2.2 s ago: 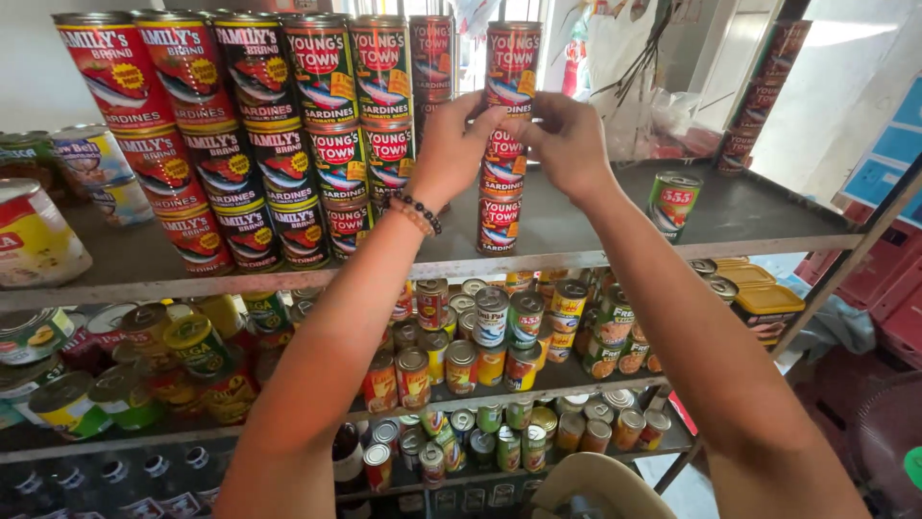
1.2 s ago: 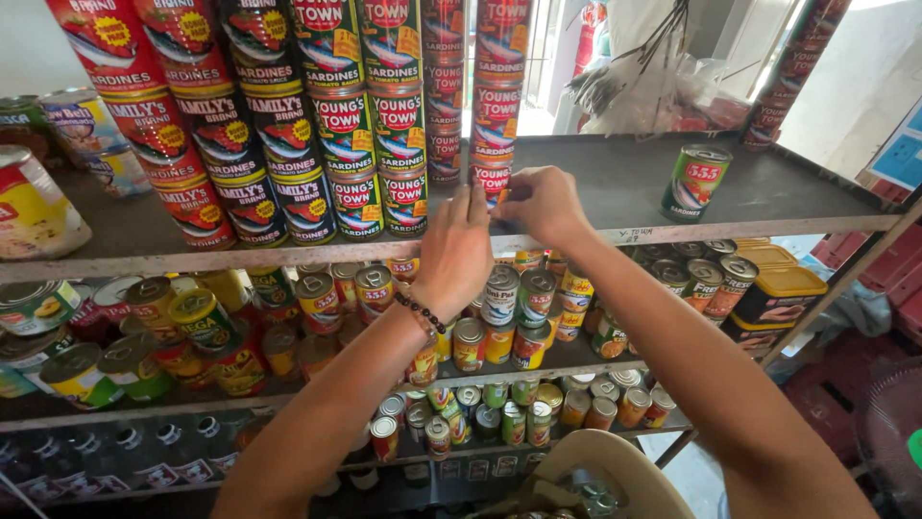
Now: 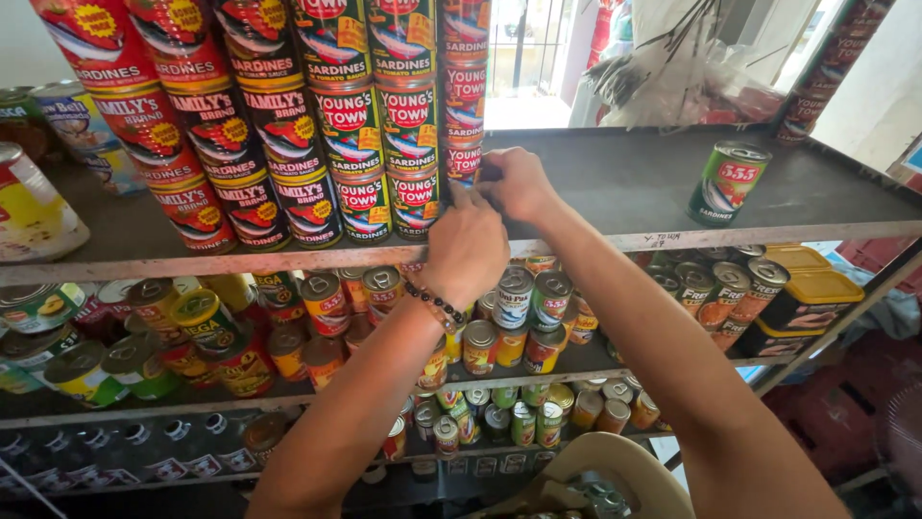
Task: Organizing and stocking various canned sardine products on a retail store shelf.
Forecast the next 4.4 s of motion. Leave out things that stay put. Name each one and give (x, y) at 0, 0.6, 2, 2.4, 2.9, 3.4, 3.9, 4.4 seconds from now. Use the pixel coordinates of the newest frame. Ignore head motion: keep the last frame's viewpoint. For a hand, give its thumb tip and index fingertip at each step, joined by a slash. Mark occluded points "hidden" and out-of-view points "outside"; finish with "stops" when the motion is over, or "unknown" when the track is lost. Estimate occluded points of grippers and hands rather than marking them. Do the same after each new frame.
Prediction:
red Young's Town sardine can: hidden hidden hidden outside outside outside outside (559, 446)
left hand: (491, 221)/(472, 195) (495, 217)/(472, 189) (544, 494)/(539, 483) outside outside outside outside (560, 490)/(539, 432)
right hand: (481, 189)/(475, 171) (484, 187)/(477, 168) (556, 485)/(548, 465) outside outside outside outside (571, 488)/(569, 475)

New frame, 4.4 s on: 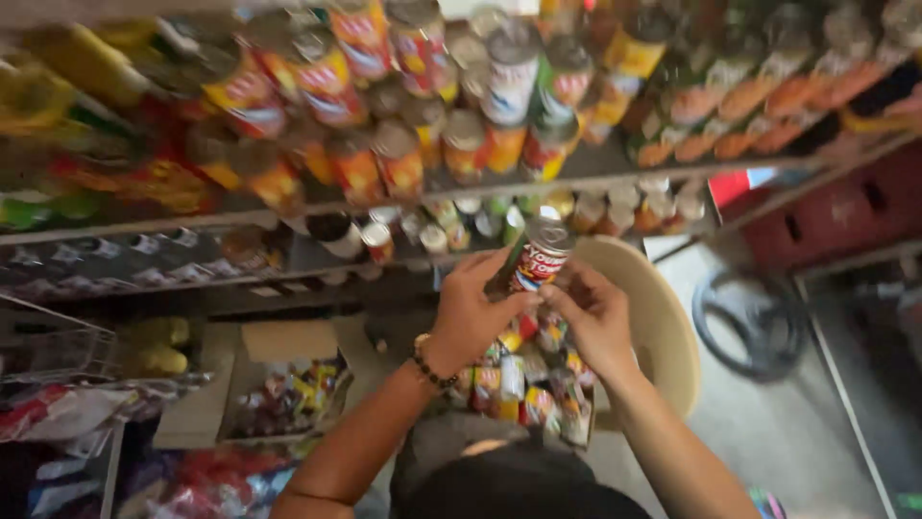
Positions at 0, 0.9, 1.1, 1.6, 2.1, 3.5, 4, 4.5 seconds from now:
red Young's Town sardine can: (539, 257) outside outside outside outside stops
red Young's Town sardine can: (474, 335) (474, 335) (474, 335) (474, 335) (474, 335) (474, 335) (487, 353) (505, 360)
left hand: (534, 300)/(518, 243) outside outside outside (446, 180)/(422, 143) (462, 346)/(451, 348) (476, 352)/(464, 359) (501, 381)/(495, 350)
right hand: (548, 293)/(547, 281) outside outside outside (498, 151)/(519, 113) (509, 379)/(502, 361) (508, 376)/(503, 359) (526, 357)/(519, 345)

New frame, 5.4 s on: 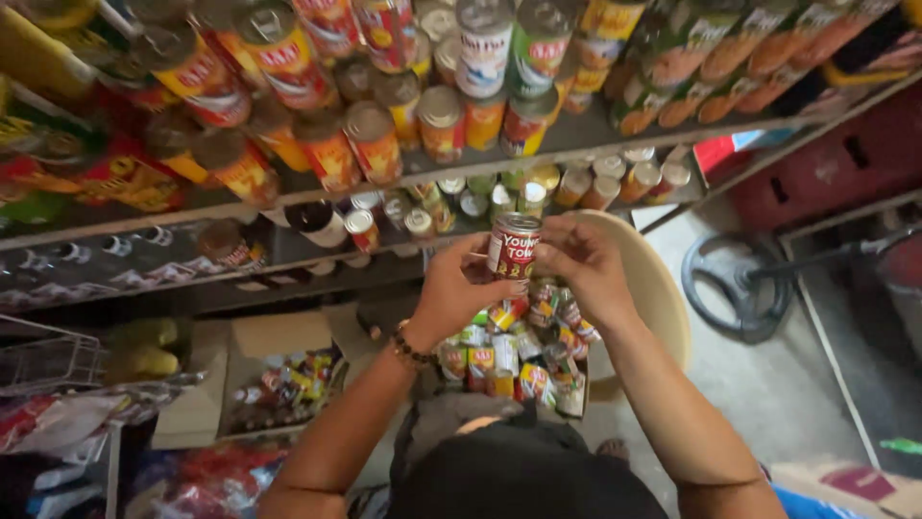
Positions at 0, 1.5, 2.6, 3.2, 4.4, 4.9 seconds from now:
red Young's Town sardine can: (513, 248) outside outside outside outside hidden
left hand: (518, 289)/(508, 242) outside outside outside outside (561, 189)/(551, 174)
right hand: (545, 250)/(547, 225) outside outside outside outside (564, 166)/(562, 129)

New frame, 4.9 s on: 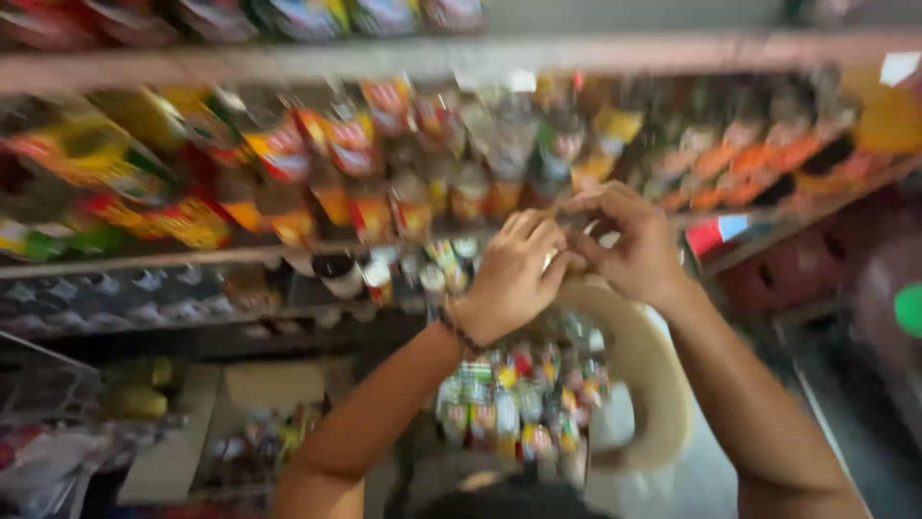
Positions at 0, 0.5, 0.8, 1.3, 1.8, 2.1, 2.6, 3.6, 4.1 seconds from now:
green Young's Town sardine can: hidden hidden hidden (599, 374) (598, 382) (604, 382) (615, 377) (502, 272) outside
left hand: (567, 255)/(559, 242) (568, 374)/(562, 367) (540, 393)/(537, 389) (575, 379)/(582, 363) (585, 373)/(581, 365) (510, 386)/(519, 367) (568, 401)/(564, 367) (503, 305)/(494, 255) (448, 48)/outside
right hand: (570, 236)/(569, 206) (613, 364)/(618, 353) (622, 407)/(628, 395) (609, 361)/(591, 361) (601, 364)/(591, 368) (606, 369)/(603, 375) (630, 368)/(606, 368) (506, 313)/(509, 269) outside

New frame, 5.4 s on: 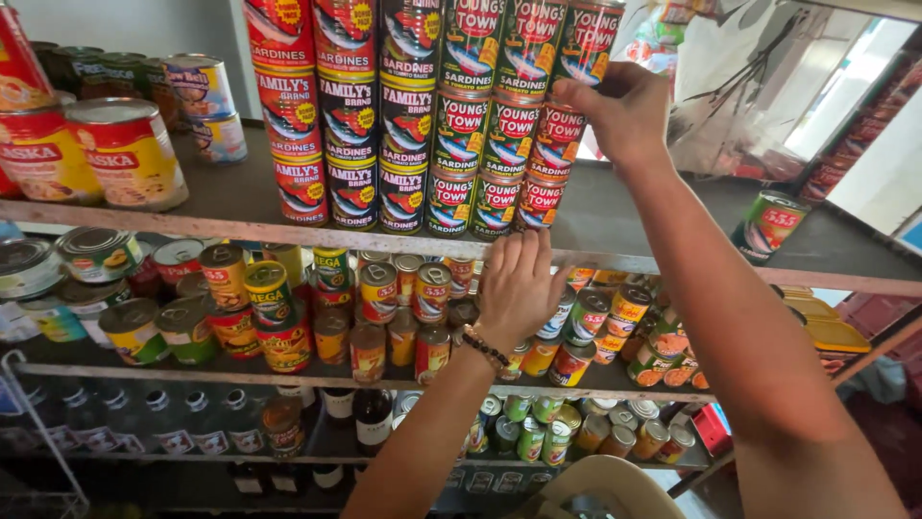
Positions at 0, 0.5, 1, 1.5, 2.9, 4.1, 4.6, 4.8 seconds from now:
tall stack of red sardine cans: (862, 133) (862, 133) (862, 133) (862, 133) (894, 129) (687, 485) outside outside
left hand: (571, 269)/(542, 229) (571, 277)/(542, 236) (725, 300)/(703, 269) (884, 233)/(871, 230) (843, 201)/(828, 184) outside outside outside
right hand: (563, 86)/(579, 79) (564, 99)/(575, 92) (688, 177)/(706, 155) (872, 185)/(889, 168) (896, 125)/outside (659, 487)/(674, 463) outside outside

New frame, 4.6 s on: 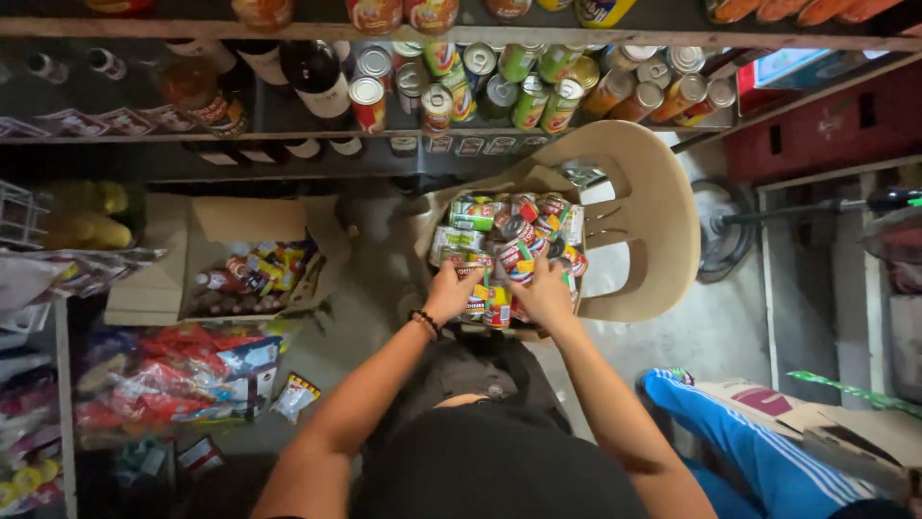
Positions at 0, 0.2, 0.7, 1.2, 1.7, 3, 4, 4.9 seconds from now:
red Young's Town sardine can: hidden hidden (556, 301) (541, 289) (511, 273) outside hidden hidden
left hand: (480, 270)/(465, 262) (480, 265)/(463, 256) (471, 248)/(459, 239) (457, 249)/(469, 228) (486, 252)/(491, 258) (592, 64)/outside unknown
right hand: (510, 284)/(543, 252) (503, 287)/(531, 261) (555, 258)/(541, 273) (541, 255)/(525, 265) (534, 229)/(508, 234) (589, 60)/outside unknown

